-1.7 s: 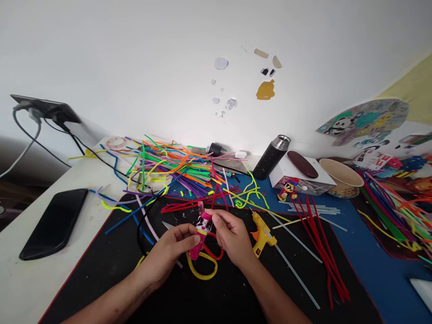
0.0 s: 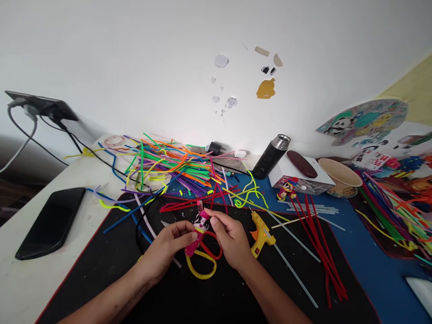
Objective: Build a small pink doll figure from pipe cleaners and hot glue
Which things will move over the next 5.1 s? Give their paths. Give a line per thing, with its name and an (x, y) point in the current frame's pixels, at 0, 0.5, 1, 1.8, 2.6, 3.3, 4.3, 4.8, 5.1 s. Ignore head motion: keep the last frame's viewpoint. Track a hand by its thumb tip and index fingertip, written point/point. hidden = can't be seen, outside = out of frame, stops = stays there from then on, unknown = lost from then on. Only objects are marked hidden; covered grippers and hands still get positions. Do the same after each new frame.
pink pipe cleaner doll: (198, 230) (200, 230) (198, 232) (197, 228) (196, 229) (188, 217) (198, 217) stops
left hand: (202, 233)/(196, 240) (202, 235)/(196, 241) (201, 236)/(195, 241) (203, 235)/(195, 240) (199, 237)/(192, 242) (192, 219)/(188, 224) (200, 221)/(196, 222) (200, 221)/(193, 220) (201, 225)/(192, 222)
right hand: (212, 217)/(203, 210) (211, 216)/(202, 208) (213, 215)/(202, 209) (210, 217)/(201, 208) (207, 221)/(198, 210) (218, 210)/(210, 206) (199, 222)/(198, 230) (201, 222)/(201, 222) (201, 225)/(201, 231)

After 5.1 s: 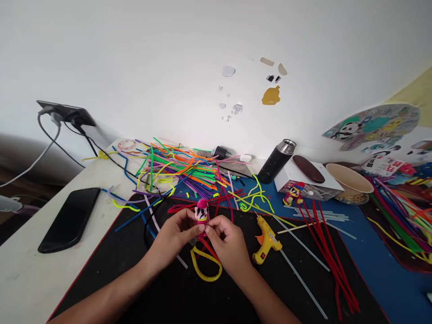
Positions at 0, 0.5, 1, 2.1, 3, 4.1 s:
pink pipe cleaner doll: (202, 219) (198, 217) (193, 214) (188, 211) (189, 212) (195, 217)
left hand: (207, 226)/(198, 223) (204, 224)/(195, 223) (198, 221)/(190, 219) (193, 215)/(186, 218) (192, 217)/(190, 217) (200, 217)/(195, 222)
right hand: (207, 227)/(207, 233) (208, 229)/(209, 234) (209, 224)/(209, 231) (208, 227)/(210, 232) (190, 235)/(188, 239) (218, 235)/(215, 233)

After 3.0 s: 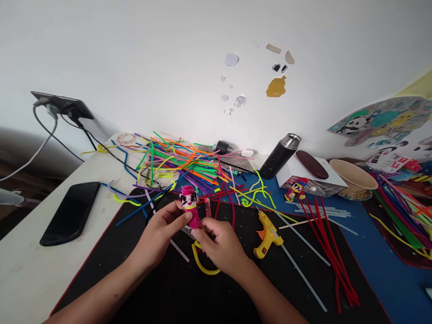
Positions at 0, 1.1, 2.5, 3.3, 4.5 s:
pink pipe cleaner doll: (191, 207) (196, 212) (223, 211) (221, 214) (220, 220)
left hand: (194, 212)/(192, 212) (202, 213)/(196, 217) (207, 222)/(208, 222) (207, 251)/(209, 259) (189, 200)/(190, 207)
right hand: (192, 230)/(190, 234) (220, 230)/(217, 228) (224, 219)/(224, 225) (222, 219)/(225, 228) (241, 168)/(238, 166)

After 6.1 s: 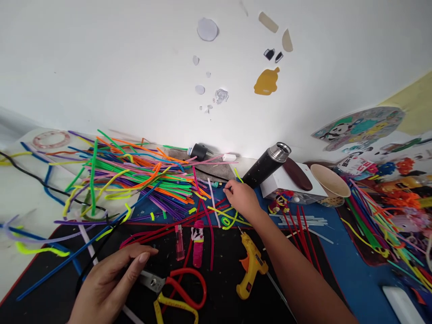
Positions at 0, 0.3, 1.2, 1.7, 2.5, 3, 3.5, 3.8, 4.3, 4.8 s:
short black pipe cleaner piece: (224, 189) (223, 188) (196, 244) (192, 250) (187, 250) (185, 240) (187, 247) (187, 241) (186, 244) (180, 241)
left hand: (149, 257)/(156, 255) (148, 258)/(156, 254) (192, 252)/(192, 243) (196, 259)/(190, 252) (190, 260)/(180, 266) (177, 244)/(177, 256) (187, 253)/(182, 253) (183, 249)/(177, 257) (184, 249)/(179, 259) (179, 243)/(172, 254)
right hand: (226, 190)/(225, 191) (225, 188)/(224, 192) (197, 232)/(197, 233) (191, 240)/(191, 240) (188, 240)/(186, 241) (194, 232)/(195, 237) (189, 238)/(191, 241) (195, 230)/(195, 233) (189, 237)/(187, 239) (185, 240)/(182, 242)

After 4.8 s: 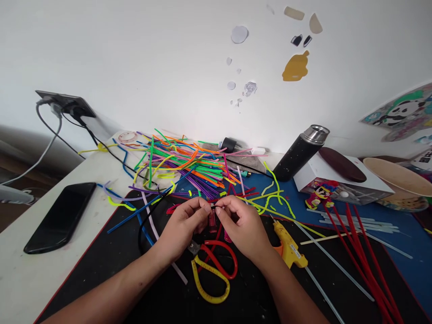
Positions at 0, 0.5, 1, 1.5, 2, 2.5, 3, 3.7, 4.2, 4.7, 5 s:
left hand: (214, 204)/(207, 216) (215, 204)/(208, 217) (221, 211)/(214, 221) (214, 205)/(209, 214) (215, 207)/(209, 217) (216, 208)/(210, 217) (217, 209)/(211, 220) (215, 208)/(208, 225) (215, 206)/(208, 222) (217, 211)/(208, 223) (216, 209)/(211, 221)

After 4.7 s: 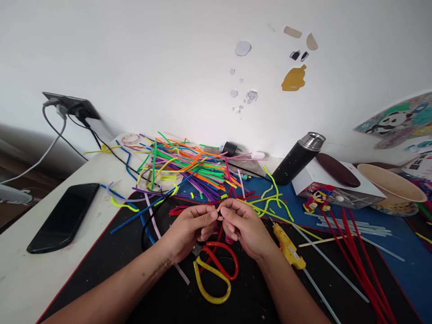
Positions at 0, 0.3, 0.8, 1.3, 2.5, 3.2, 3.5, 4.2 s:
short black pipe cleaner piece: (219, 212) (218, 211) (217, 207) (217, 208) (217, 212) (247, 193) (236, 199) (220, 209)
left hand: (221, 212)/(212, 224) (220, 210)/(214, 222) (217, 206)/(212, 216) (219, 206)/(213, 218) (220, 210)/(213, 223) (214, 201)/(204, 212) (215, 201)/(212, 212) (222, 212)/(217, 218)
right hand: (221, 206)/(220, 213) (221, 205)/(218, 210) (220, 205)/(219, 208) (218, 208)/(220, 212) (219, 208)/(216, 209) (251, 189)/(248, 194) (240, 196)/(236, 200) (221, 205)/(222, 213)

